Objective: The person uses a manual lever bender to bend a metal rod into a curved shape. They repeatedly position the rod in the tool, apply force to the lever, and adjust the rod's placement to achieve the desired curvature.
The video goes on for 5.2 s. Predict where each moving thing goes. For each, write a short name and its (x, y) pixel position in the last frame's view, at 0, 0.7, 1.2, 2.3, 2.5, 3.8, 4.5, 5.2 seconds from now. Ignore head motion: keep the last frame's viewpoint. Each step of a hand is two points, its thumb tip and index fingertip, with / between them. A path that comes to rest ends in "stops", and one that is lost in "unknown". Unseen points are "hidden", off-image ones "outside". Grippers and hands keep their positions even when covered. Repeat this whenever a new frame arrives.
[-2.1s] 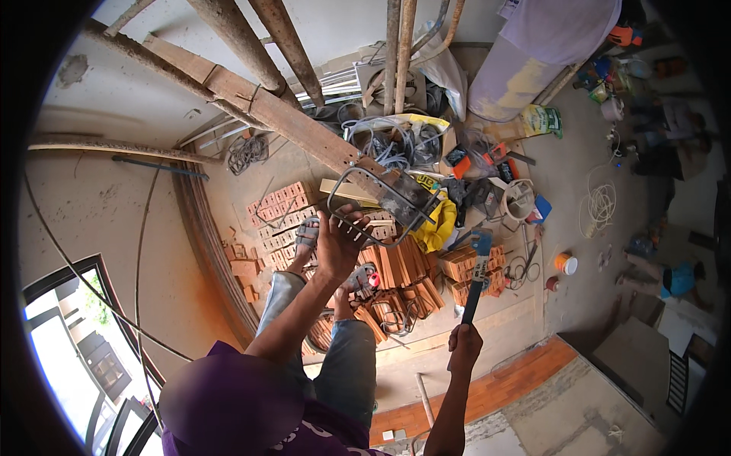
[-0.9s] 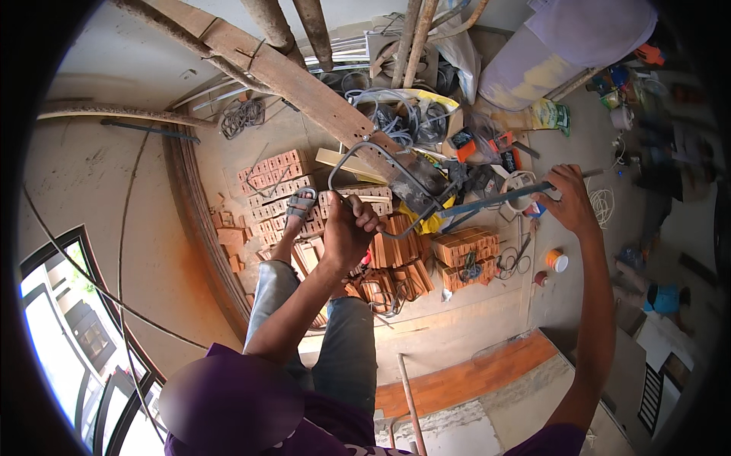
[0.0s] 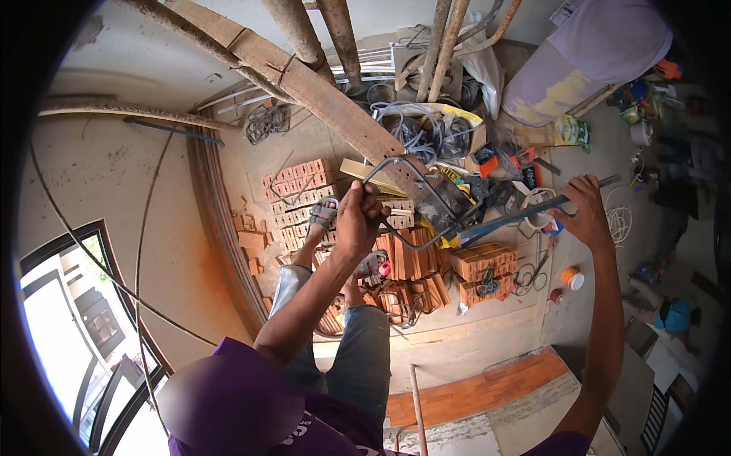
blue rebar bending lever: (535, 210) (532, 197) (524, 195) (533, 200) (534, 196) (534, 201) (531, 211) (511, 243)
left hand: (354, 181)/(369, 189) (359, 173)/(361, 192) (364, 165)/(369, 179) (370, 160)/(372, 179) (370, 163)/(377, 181) (379, 164)/(379, 183) (370, 161)/(371, 180) (366, 161)/(370, 180)
right hand: (552, 214)/(563, 194) (545, 203)/(563, 185) (546, 197)/(560, 178) (543, 208)/(557, 187) (543, 205)/(555, 182) (568, 200)/(580, 180) (563, 208)/(578, 188) (547, 256)/(561, 250)

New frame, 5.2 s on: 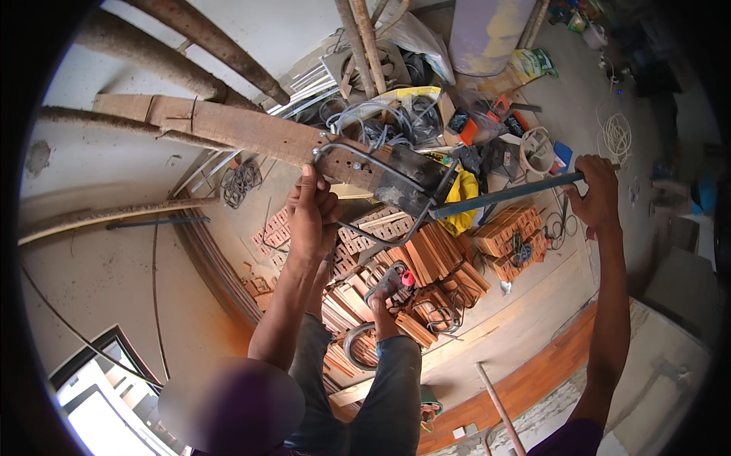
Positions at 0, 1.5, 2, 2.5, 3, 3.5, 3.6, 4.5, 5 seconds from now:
bent steel rod stirrup: (371, 195) (365, 195) (363, 196) (367, 195) (371, 194) (393, 246) (402, 254) (331, 273) (381, 203)
blue rebar bending lever: (520, 192) (489, 255) (474, 276) (494, 267) (525, 255) (540, 249) (548, 248) (467, 325) (484, 328)
left hand: (304, 168)/(319, 188) (297, 171)/(307, 197) (298, 173)/(307, 198) (298, 172)/(304, 197) (302, 170)/(301, 192) (284, 226)/(311, 249) (304, 248)/(325, 249) (267, 249)/(283, 237) (311, 178)/(327, 174)
right hand: (567, 187)/(580, 171) (532, 276)/(549, 286) (503, 301)/(514, 317) (524, 289)/(535, 293) (440, 286)/(436, 292) (442, 281)/(430, 274) (455, 286)/(443, 281) (450, 371)/(451, 369) (467, 378)/(468, 388)

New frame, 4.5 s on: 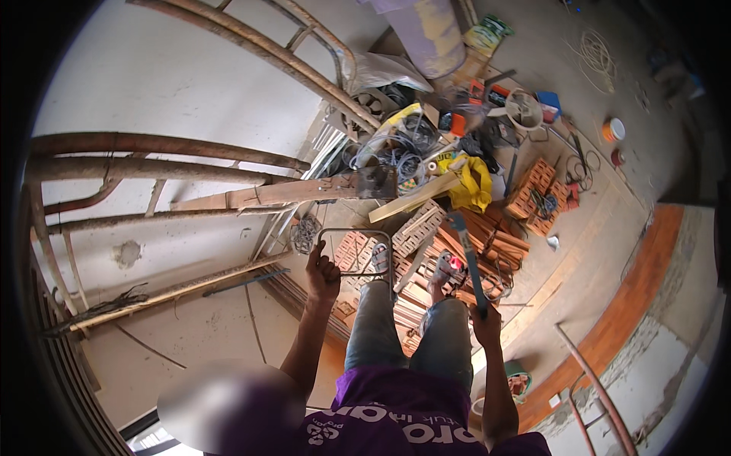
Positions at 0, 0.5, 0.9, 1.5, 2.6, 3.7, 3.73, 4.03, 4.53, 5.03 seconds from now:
bent steel rod stirrup: (355, 253) (369, 207) (367, 207) (370, 206) (371, 205) (379, 216) (379, 216) (378, 218) (370, 215) (370, 213)
blue rebar bending lever: (473, 269) (482, 265) (501, 252) (478, 207) (475, 208) (475, 175) (474, 173) (462, 155) (452, 152) (465, 165)
left hand: (317, 249)/(324, 242) (329, 209)/(336, 203) (331, 209)/(338, 206) (335, 209)/(343, 207) (333, 208)/(340, 208) (366, 251)/(372, 245) (366, 252)/(374, 246) (356, 247)/(371, 244) (350, 216)/(360, 217) (351, 214)/(356, 220)
right hand: (471, 308)/(475, 308) (482, 308)/(487, 318) (490, 296)/(493, 305) (498, 231)/(506, 239) (500, 228)/(509, 237) (506, 191)/(512, 193) (505, 186)/(512, 187) (488, 150)/(498, 140) (481, 146)/(496, 144) (491, 173)/(502, 178)

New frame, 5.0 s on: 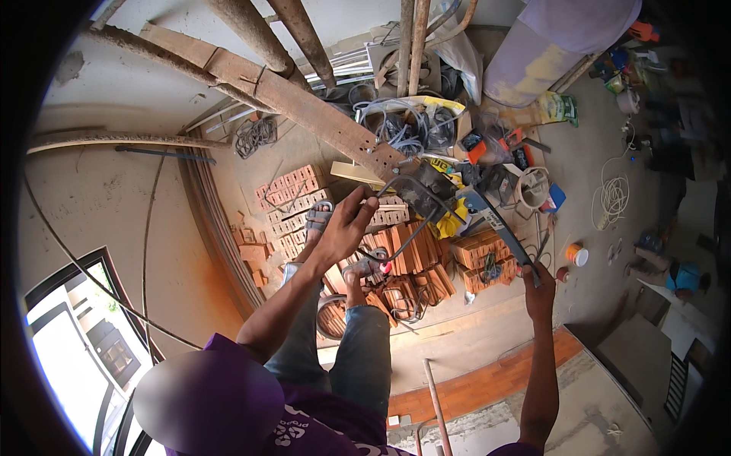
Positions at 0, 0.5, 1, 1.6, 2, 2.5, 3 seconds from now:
bent steel rod stirrup: (400, 217) (387, 215) (380, 213) (395, 215) stops
blue rebar bending lever: (506, 235) (503, 235) (481, 212) (494, 222) (473, 219) (484, 244) (472, 208)
left hand: (378, 201)/(372, 208) (361, 191)/(361, 205) (355, 188)/(358, 197) (367, 189)/(372, 202) (366, 189)/(365, 205) (385, 181)/(381, 200) (382, 180)/(372, 198)
right hand: (525, 267)/(526, 274) (503, 276)/(495, 292) (426, 251)/(421, 250) (413, 230)/(403, 242) (407, 230)/(396, 243) (411, 233)/(398, 251) (413, 222)/(411, 238)

